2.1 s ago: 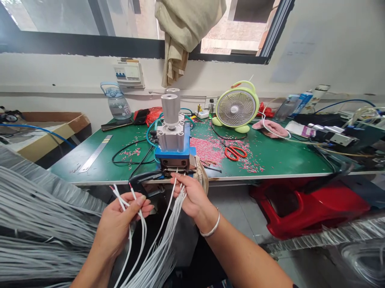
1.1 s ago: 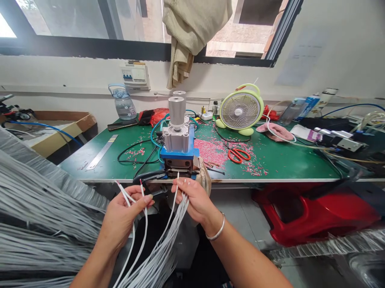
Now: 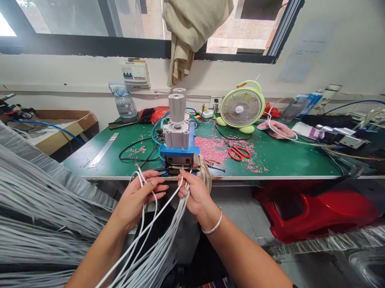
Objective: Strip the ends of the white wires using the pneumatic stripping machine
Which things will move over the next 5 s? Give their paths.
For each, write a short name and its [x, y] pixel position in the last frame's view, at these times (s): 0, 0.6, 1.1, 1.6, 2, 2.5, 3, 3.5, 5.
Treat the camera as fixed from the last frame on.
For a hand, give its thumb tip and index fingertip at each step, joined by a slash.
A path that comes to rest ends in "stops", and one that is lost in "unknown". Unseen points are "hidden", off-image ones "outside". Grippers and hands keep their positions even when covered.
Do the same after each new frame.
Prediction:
bundle of white wires: hidden hidden [162, 253] outside outside [154, 264] stops
single white wire: [143, 204] [140, 199] [146, 200] [135, 203] [138, 202] [131, 208] [152, 199] [119, 205] [172, 201]
single white wire: [156, 204] [161, 211] hidden hidden hidden [169, 243] [166, 223] [173, 199] [185, 219]
left hand: [156, 179]/[157, 174] [162, 196]/[155, 181] [162, 193]/[156, 181] [133, 193]/[137, 188] [135, 189]/[137, 186] [131, 197]/[134, 192] [154, 199]/[159, 197] [102, 187]/[109, 180] [170, 210]/[176, 209]
right hand: [182, 170]/[179, 177] [176, 190]/[173, 194] [161, 205]/[165, 203] [165, 238]/[166, 224] [133, 257]/[139, 255] [175, 218]/[172, 225] [164, 210]/[161, 222] [178, 177]/[173, 180] [176, 179]/[169, 185]

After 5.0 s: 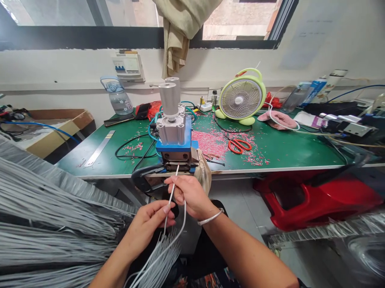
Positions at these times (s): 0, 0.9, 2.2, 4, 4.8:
single white wire: [170, 198] [173, 205] [161, 204] hidden hidden
single white wire: [184, 216] [184, 223] [169, 211] hidden hidden
left hand: [169, 208]/[175, 206] [181, 224]/[186, 223] [171, 216]/[177, 220] unknown
right hand: [174, 176]/[166, 182] [169, 188]/[166, 197] [168, 199]/[164, 206] outside outside

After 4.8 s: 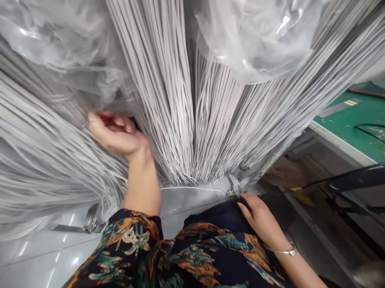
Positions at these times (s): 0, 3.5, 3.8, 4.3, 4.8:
left hand: [95, 121]/[112, 116] outside outside outside outside

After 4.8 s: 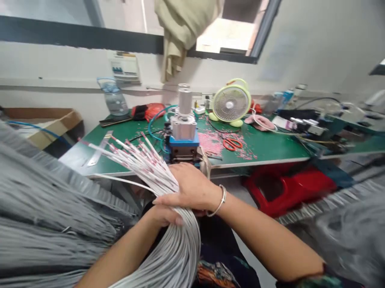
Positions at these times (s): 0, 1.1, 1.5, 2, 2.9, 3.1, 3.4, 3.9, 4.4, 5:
bundle of pink-tipped white wires: [171, 204] [149, 205] [151, 209] [127, 210] [154, 202] [156, 211] [135, 212] [136, 212] [141, 209] [142, 200]
small bunch of stripped white wires: hidden [157, 187] [167, 191] [183, 198] [190, 202] [187, 201] [188, 197] [188, 195] [190, 194] [186, 189]
left hand: [185, 221]/[190, 202] [161, 198]/[157, 195] [167, 212]/[164, 209] [131, 205]/[126, 192] [170, 205]/[166, 196] [170, 210]/[166, 201] [153, 212]/[148, 207] [147, 209]/[142, 203] [157, 211]/[151, 203] [158, 200]/[151, 194]
right hand: [158, 201]/[161, 183] [166, 196]/[165, 198] [166, 175]/[163, 176] [183, 165]/[179, 170] [178, 179]/[173, 178] [177, 170]/[174, 178] [183, 169]/[180, 175] [186, 166]/[183, 171] [186, 175]/[182, 183] [183, 160]/[179, 167]

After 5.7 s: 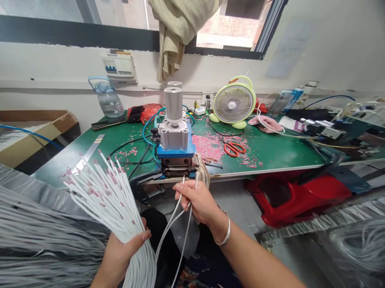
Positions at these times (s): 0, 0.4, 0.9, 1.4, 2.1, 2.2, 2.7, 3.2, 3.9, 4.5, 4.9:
bundle of pink-tipped white wires: [126, 227] [142, 232] [115, 232] [137, 253] [112, 240] [115, 240] [132, 240] [115, 232] [137, 238] [117, 227] [135, 233]
small bunch of stripped white wires: [179, 218] [176, 227] [176, 212] [178, 229] [175, 213] [176, 214] [176, 229] [173, 214] [180, 233] [176, 218] [179, 231]
left hand: [148, 231]/[140, 217] [158, 236]/[155, 227] [129, 231]/[126, 217] [152, 256]/[149, 247] [129, 241]/[124, 231] [133, 240]/[128, 229] [150, 242]/[146, 236] [134, 231]/[128, 221] [155, 244]/[149, 238] [136, 230]/[130, 218] [154, 240]/[148, 232]
right hand: [179, 185]/[176, 193] [167, 195]/[164, 201] [179, 174]/[173, 178] [169, 197]/[165, 190] [178, 170]/[173, 175] [177, 176]/[172, 180] [174, 191]/[168, 195] [180, 173]/[175, 176] [169, 198]/[164, 202] [179, 174]/[176, 182] [171, 194]/[167, 195]

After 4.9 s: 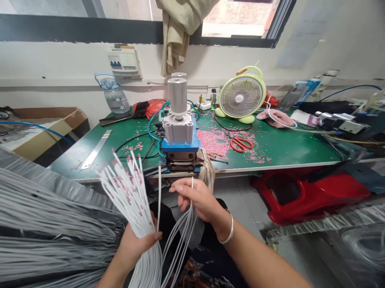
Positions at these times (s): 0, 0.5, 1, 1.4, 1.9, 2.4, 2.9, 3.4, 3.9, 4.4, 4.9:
bundle of pink-tipped white wires: [141, 224] [131, 220] [138, 224] [138, 223] [129, 216] [142, 211] [115, 196] [144, 210] [129, 203] [139, 206] [136, 203]
small bunch of stripped white wires: [184, 224] [182, 211] [186, 222] [182, 222] [186, 215] [179, 237] [184, 209] [186, 223] [184, 216] [186, 225] [180, 230]
left hand: [160, 231]/[153, 224] [148, 224]/[143, 214] [157, 229]/[150, 222] [157, 227]/[151, 219] [146, 220]/[140, 208] [159, 213]/[156, 205] [127, 191]/[122, 182] [164, 212]/[157, 206] [146, 202]/[140, 193] [156, 206]/[150, 193] [152, 198]/[148, 195]
right hand: [176, 188]/[172, 189] [181, 166]/[179, 173] [179, 185]/[178, 190] [177, 176]/[174, 182] [183, 174]/[182, 180] [166, 197]/[163, 207] [187, 166]/[184, 174] [178, 192]/[177, 195] [184, 168]/[182, 177] [180, 191]/[182, 197] [175, 187]/[172, 193]

